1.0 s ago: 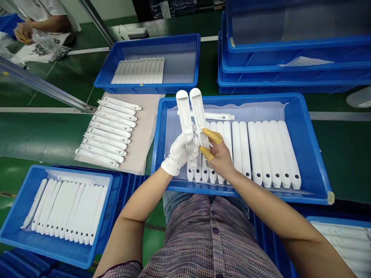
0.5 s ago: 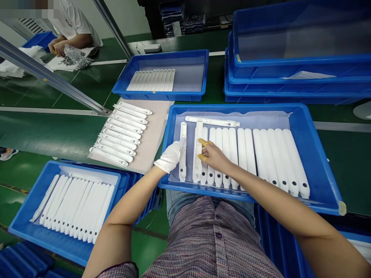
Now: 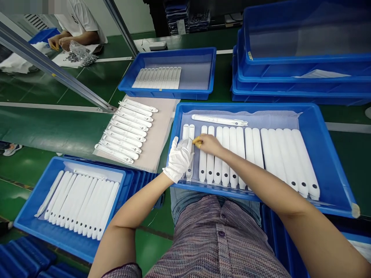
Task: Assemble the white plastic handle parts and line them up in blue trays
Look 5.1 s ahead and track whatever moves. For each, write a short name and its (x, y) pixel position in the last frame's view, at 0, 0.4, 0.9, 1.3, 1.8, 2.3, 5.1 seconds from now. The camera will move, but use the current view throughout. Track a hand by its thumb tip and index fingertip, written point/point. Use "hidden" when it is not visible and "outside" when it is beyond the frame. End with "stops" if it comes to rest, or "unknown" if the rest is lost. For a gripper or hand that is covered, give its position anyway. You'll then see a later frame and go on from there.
white plastic handle part: (190, 151) (191, 151) (192, 151) (192, 151) (187, 149) (202, 149) (239, 171)
left hand: (190, 151)/(191, 141) (195, 161)/(192, 144) (196, 162)/(192, 144) (196, 162)/(192, 143) (195, 141)/(191, 132) (220, 136)/(222, 141) (257, 166)/(243, 169)
right hand: (198, 144)/(194, 142) (199, 123)/(196, 123) unknown

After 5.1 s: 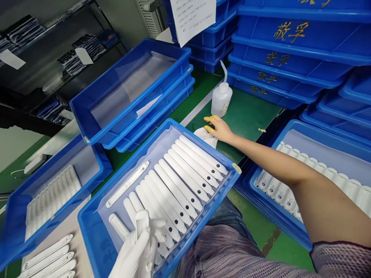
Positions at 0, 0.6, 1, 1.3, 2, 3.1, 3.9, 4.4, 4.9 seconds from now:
white plastic handle part: (145, 246) (138, 261) (131, 264) (121, 268) (115, 274) outside outside outside outside
white wiping cloth: (206, 137) (209, 133) (208, 128) (183, 152) outside hidden outside (136, 229) (189, 176)
left hand: (151, 225)/(162, 219) (133, 228)/(151, 213) (110, 231)/(130, 216) (102, 244)/(127, 228) (96, 246)/(115, 237) outside/(115, 263) (96, 266)/(121, 273) (70, 245)/(50, 233) (121, 217)/(116, 212)
right hand: (206, 128)/(204, 125) (203, 128)/(204, 126) (199, 111)/(202, 108) unknown

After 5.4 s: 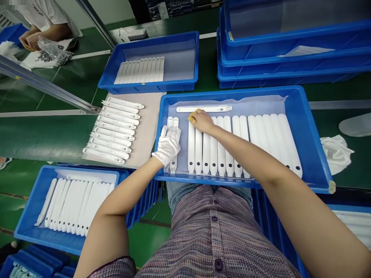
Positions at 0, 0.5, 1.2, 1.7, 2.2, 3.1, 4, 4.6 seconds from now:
white plastic handle part: (191, 147) (189, 143) (202, 122) (197, 129) (199, 130) (188, 127) (187, 141) (181, 145)
white plastic handle part: (199, 147) (198, 143) (219, 128) (216, 130) (213, 129) (209, 127) (204, 138) (188, 147)
left hand: (179, 144)/(179, 130) (205, 155)/(207, 151) (205, 124)/(205, 118) (194, 123)/(205, 118) (198, 124)/(199, 126) (185, 120)/(192, 115) (191, 131)/(193, 124) (190, 143)/(187, 130)
right hand: (190, 118)/(190, 119) (192, 112)/(190, 106) (221, 124)/(212, 117) (215, 121)/(215, 121) (213, 126)/(211, 119) (208, 132)/(206, 119) (203, 144)/(200, 123) (203, 120)/(203, 118)

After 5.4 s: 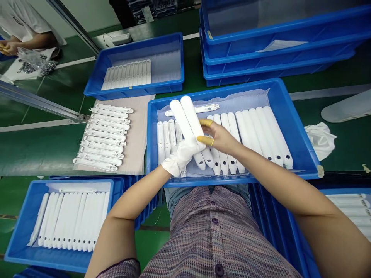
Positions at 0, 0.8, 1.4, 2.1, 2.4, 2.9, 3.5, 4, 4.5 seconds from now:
white plastic handle part: (187, 134) (186, 130) (184, 131) (184, 142) (186, 148) stops
white plastic handle part: (197, 132) (203, 126) (198, 127) (200, 133) (194, 146) stops
white plastic handle part: (214, 148) (214, 148) (214, 148) (214, 148) (214, 148) (214, 148) (203, 135) (200, 130) (195, 131)
white plastic handle part: (221, 146) (221, 146) (221, 146) (221, 146) (221, 146) (221, 146) (213, 133) (215, 126) (212, 124)
left hand: (208, 145)/(209, 140) (185, 123)/(194, 120) (185, 124)/(190, 124) (190, 132)/(190, 125) (192, 140)/(185, 128) (199, 152)/(199, 137) (222, 140)/(220, 135) (199, 122)/(204, 124) (191, 123)/(201, 120)
right hand: (195, 135)/(192, 121) (203, 123)/(202, 119) (196, 136)/(193, 122) (203, 139)/(196, 123) (196, 147)/(192, 136) (208, 114)/(209, 115) (210, 130)/(207, 119) (214, 119)/(210, 119) (213, 122)/(210, 119)

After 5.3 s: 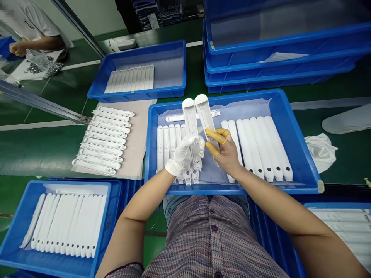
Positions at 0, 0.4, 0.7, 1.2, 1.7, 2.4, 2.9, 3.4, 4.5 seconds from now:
white plastic handle part: (192, 135) (195, 150) (200, 153) (206, 150) (209, 149) (192, 155) stops
white plastic handle part: (208, 130) (213, 147) (206, 159) (184, 154) stops
white plastic handle part: (228, 152) (228, 152) (228, 152) (228, 152) (228, 152) (228, 152) (228, 152) (228, 152) (190, 136)
white plastic handle part: (236, 151) (236, 151) (236, 151) (236, 151) (236, 151) (236, 151) (236, 151) (236, 151) (202, 132)
blue plastic tray with liner: (228, 144) (228, 144) (228, 144) (228, 144) (228, 144) (228, 144) (206, 147) stops
left hand: (195, 136)/(202, 146) (202, 136)/(202, 128) (207, 141)/(202, 127) (209, 148)/(202, 128) (207, 140)/(203, 127) (209, 164)/(208, 144) (191, 162)/(192, 144) (207, 143)/(201, 130) (201, 121)/(204, 119)
right hand: (207, 144)/(204, 132) (211, 149)/(208, 131) (203, 155)/(199, 146) (205, 109)/(206, 111) (205, 154)/(203, 135) (267, 130)/(271, 122) (266, 131)/(265, 120) (208, 118)/(206, 121) (201, 158)/(196, 149)

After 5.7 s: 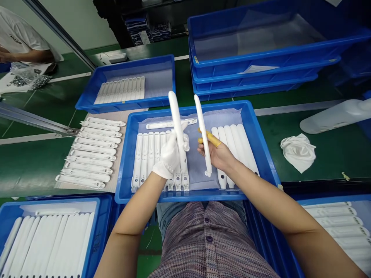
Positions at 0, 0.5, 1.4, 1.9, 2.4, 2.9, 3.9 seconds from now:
white plastic handle part: (179, 135) (187, 143) (183, 141) (190, 160) stops
white plastic handle part: (203, 136) (205, 140) (201, 136) (209, 139) (197, 156) (199, 149) (198, 160)
left hand: (180, 128)/(188, 125) (184, 135)/(194, 129) (188, 142)/(199, 133) (197, 153)/(191, 142) (179, 116)/(179, 128) (177, 123)/(176, 113) (200, 167)/(201, 144)
right hand: (203, 135)/(200, 132) (203, 140)/(205, 133) (200, 149)/(197, 136) (208, 143)/(204, 126) (197, 156)/(185, 150) (199, 151)/(190, 140) (211, 127)/(212, 128)

